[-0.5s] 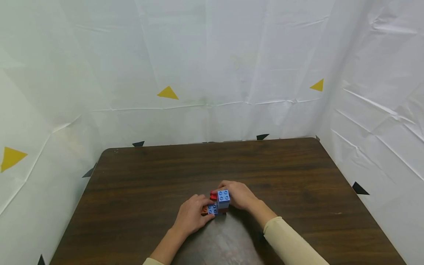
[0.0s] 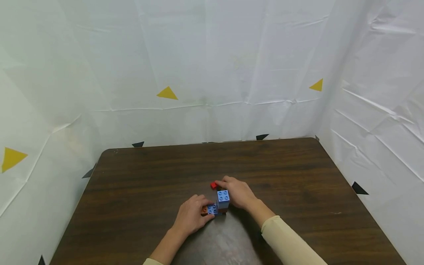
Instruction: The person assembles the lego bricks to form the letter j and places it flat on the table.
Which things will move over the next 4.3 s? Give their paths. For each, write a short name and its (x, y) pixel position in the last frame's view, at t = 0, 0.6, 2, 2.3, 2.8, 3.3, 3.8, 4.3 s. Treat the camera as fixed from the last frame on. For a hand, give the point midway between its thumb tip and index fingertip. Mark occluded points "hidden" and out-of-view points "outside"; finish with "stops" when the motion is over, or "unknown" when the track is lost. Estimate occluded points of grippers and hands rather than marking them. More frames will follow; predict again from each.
left hand: (216, 207) (216, 207) (208, 208) (209, 209) stops
right hand: (221, 187) (225, 191) (227, 193) (226, 192) (225, 197) (225, 197) (227, 192) (224, 183)

